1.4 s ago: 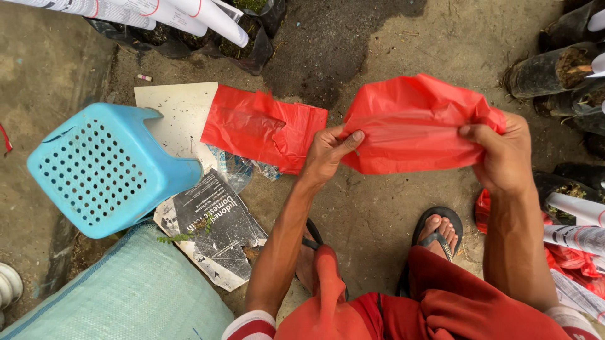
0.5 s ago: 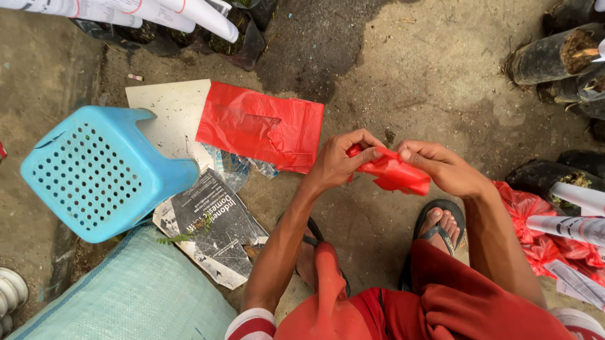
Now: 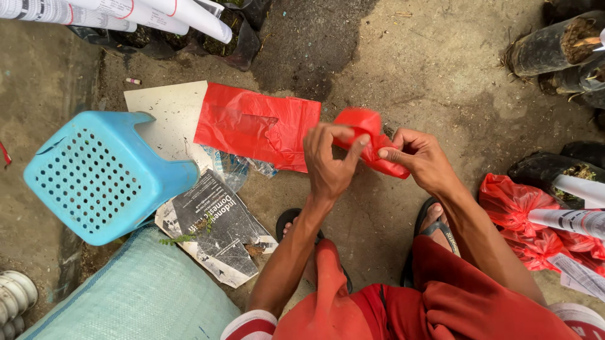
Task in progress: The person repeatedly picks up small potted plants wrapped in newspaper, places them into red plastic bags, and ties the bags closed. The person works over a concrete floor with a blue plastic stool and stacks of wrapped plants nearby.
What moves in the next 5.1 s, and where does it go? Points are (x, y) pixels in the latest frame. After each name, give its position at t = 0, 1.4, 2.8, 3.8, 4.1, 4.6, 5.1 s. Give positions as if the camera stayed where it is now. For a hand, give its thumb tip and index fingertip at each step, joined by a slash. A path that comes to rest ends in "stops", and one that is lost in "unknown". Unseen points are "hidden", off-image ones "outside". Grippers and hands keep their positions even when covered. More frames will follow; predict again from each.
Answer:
red plastic bag: (371, 140) (375, 138) (367, 134) (352, 112) (355, 120) (351, 117) (360, 116)
paper-wrapped potted plant: hidden hidden hidden (416, 107) (379, 88) (335, 123) (338, 111)
left hand: (371, 139)/(353, 134) (369, 149)/(355, 145) (342, 145)/(339, 144) (334, 132)/(339, 104) (345, 134)/(337, 95) (335, 124)/(315, 98) (315, 128)/(307, 122)
right hand: (382, 151)/(394, 157) (382, 131)/(375, 140) (293, 78)/(311, 74) (415, 121)/(408, 118) (395, 120)/(394, 125) (391, 118)/(394, 117) (404, 106)/(406, 111)

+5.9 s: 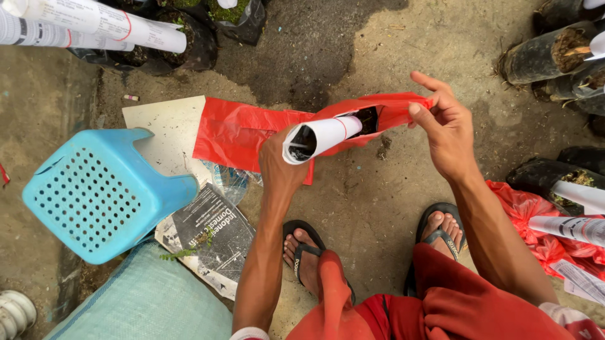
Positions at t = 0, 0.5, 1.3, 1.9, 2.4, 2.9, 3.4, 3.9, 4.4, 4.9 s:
paper-wrapped potted plant: (336, 130) (367, 157) (353, 102) (349, 110) (347, 105) (364, 98) (386, 139) (380, 136) (372, 129) (367, 130)
left hand: (310, 144)/(304, 131) (368, 188)/(364, 172) (366, 145)/(386, 133) (374, 145)/(373, 138) (365, 144)/(368, 137) (367, 156)/(364, 149) (340, 138)/(332, 149) (364, 150)/(362, 145) (370, 153)/(358, 147) (362, 155)/(349, 155)
right hand: (413, 108)/(414, 114) (388, 164)/(387, 154) (386, 153)/(381, 148) (383, 131)/(382, 129) (372, 148)/(370, 153) (375, 144)/(372, 154) (399, 122)/(406, 123) (388, 156)/(389, 143) (378, 150)/(379, 145) (373, 148)/(371, 143)

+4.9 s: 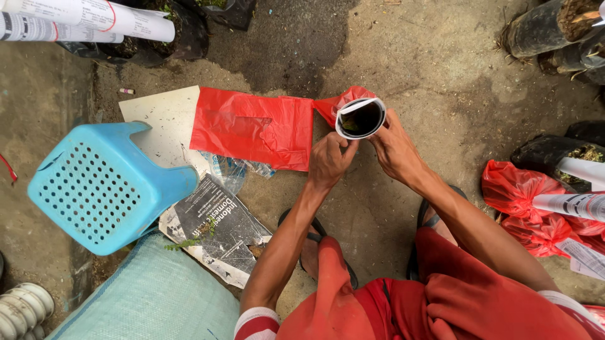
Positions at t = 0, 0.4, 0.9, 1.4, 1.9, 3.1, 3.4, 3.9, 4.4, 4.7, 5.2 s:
red plastic bag: (342, 106) (345, 107) (350, 102) (353, 107) (350, 107) (504, 136) stops
paper-wrapped potted plant: (357, 115) (369, 118) (357, 117) (348, 118) (342, 115) (542, 146) stops
stack of flat red plastic bags: (251, 127) (251, 127) (251, 127) (251, 127) (251, 127) (273, 136) (312, 131) (301, 135) (293, 127) stops
red plastic bag: hidden hidden hidden hidden hidden hidden hidden (339, 149) (307, 164) (313, 153) (353, 118)
left hand: (357, 142)/(343, 142) (359, 140)/(346, 140) (359, 138)/(345, 138) (362, 145)/(343, 131) (339, 127)/(323, 110) (287, 140)/(290, 140) (306, 143)/(290, 132) (273, 158)/(271, 158) (235, 187)/(249, 173) (253, 178)/(262, 175) (348, 150)/(338, 133)
right hand: (367, 134)/(364, 129) (370, 137)/(366, 133) (373, 132)/(371, 128) (370, 141)/(366, 144) (353, 146)/(377, 95) (329, 168)/(329, 141) (339, 139)/(338, 131) (362, 127)/(363, 125) (348, 155)/(333, 130) (389, 128)/(348, 140) (367, 135)/(370, 140)

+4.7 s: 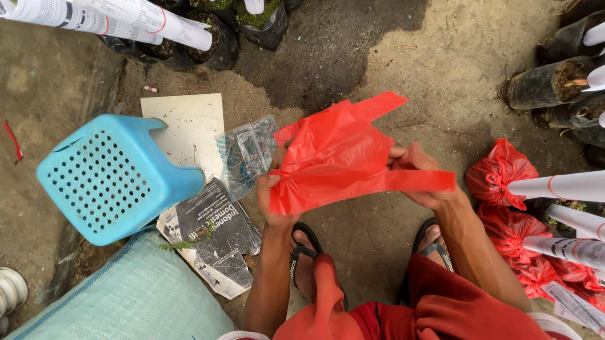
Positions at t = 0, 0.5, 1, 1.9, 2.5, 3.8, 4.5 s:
red plastic bag: (336, 159) (374, 133) (375, 142) (358, 143) (363, 144) (370, 146) (359, 143)
paper-wrapped potted plant: (259, 15) (259, 15) (259, 15) (259, 15) (259, 15) outside (401, 95)
left hand: (275, 175)/(283, 173) (367, 162)/(358, 145) (344, 140)/(347, 143) (315, 133)/(317, 127) (317, 141)/(320, 129) (345, 159)/(342, 136) (342, 150)/(350, 126)
right hand: (411, 145)/(369, 152) (386, 150)/(388, 156) (389, 151)/(386, 159) (402, 152)/(416, 128) (412, 144)/(410, 139) (293, 16)/(290, 26) (420, 128)/(412, 132)

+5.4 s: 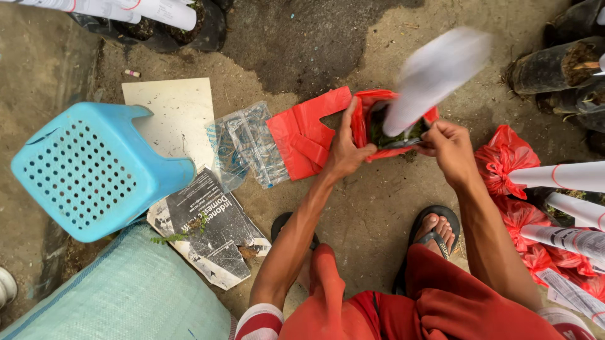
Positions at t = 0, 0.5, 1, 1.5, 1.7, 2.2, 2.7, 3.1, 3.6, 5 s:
red plastic bag: (388, 125) (385, 115) (409, 128) (391, 134) (391, 131) (398, 126) (395, 124) (395, 124) (391, 124) (390, 128)
paper-wrapped potted plant: (414, 99) (403, 83) (415, 100) (410, 100) (418, 91) (413, 91) (420, 89) (430, 88) (427, 86) (436, 104)
left hand: (375, 149)/(356, 98) (349, 130)/(337, 98) (362, 128)/(350, 130) (385, 153)/(399, 143) (384, 143)/(394, 126) (388, 145)/(392, 116) (392, 147)/(386, 130) (391, 146)/(390, 137) (395, 147)/(388, 145) (397, 152)/(391, 139)
right hand: (427, 131)/(422, 141) (433, 113)/(439, 113) (455, 121)/(460, 124) (415, 170)/(416, 157) (416, 168)/(407, 163) (403, 158)/(400, 152) (400, 134)/(404, 135) (403, 143)/(395, 148) (404, 145)/(399, 146) (402, 149)/(411, 150)

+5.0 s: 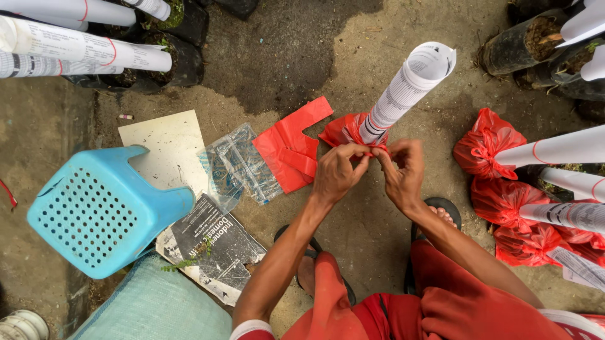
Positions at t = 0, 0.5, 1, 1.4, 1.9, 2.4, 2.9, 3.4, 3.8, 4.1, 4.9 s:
stack of flat red plastic bags: (288, 146) (288, 146) (288, 146) (288, 146) (289, 144) (286, 143) (332, 139) (341, 125) (340, 138) (329, 121) (189, 144)
red plastic bag: (354, 133) (351, 131) (352, 129) (354, 131) (442, 112) (429, 115) stops
paper-wrapped potted plant: (389, 106) (391, 105) (387, 100) (388, 97) (496, 106) (485, 108) stops
red plastic bag: hidden hidden hidden hidden hidden hidden hidden hidden (356, 155) (347, 149) (374, 166)
left hand: (369, 154)/(358, 144) (363, 150)/(352, 151) (369, 156)/(361, 153) (338, 147)/(333, 143) (295, 164)/(285, 162) (316, 152)/(316, 152) (324, 143)/(327, 141) (330, 134)/(337, 122) (355, 169)/(344, 149) (327, 154)/(330, 151) (348, 165)/(357, 168)
right hand: (374, 150)/(383, 150) (371, 152)/(371, 152) (374, 147)/(379, 141) (362, 163)/(384, 113) (436, 128)/(485, 118) (326, 168)/(325, 153) (327, 178)/(335, 150) (341, 163)/(338, 161) (355, 154)/(353, 158) (371, 147)/(369, 147) (397, 138)/(387, 134)

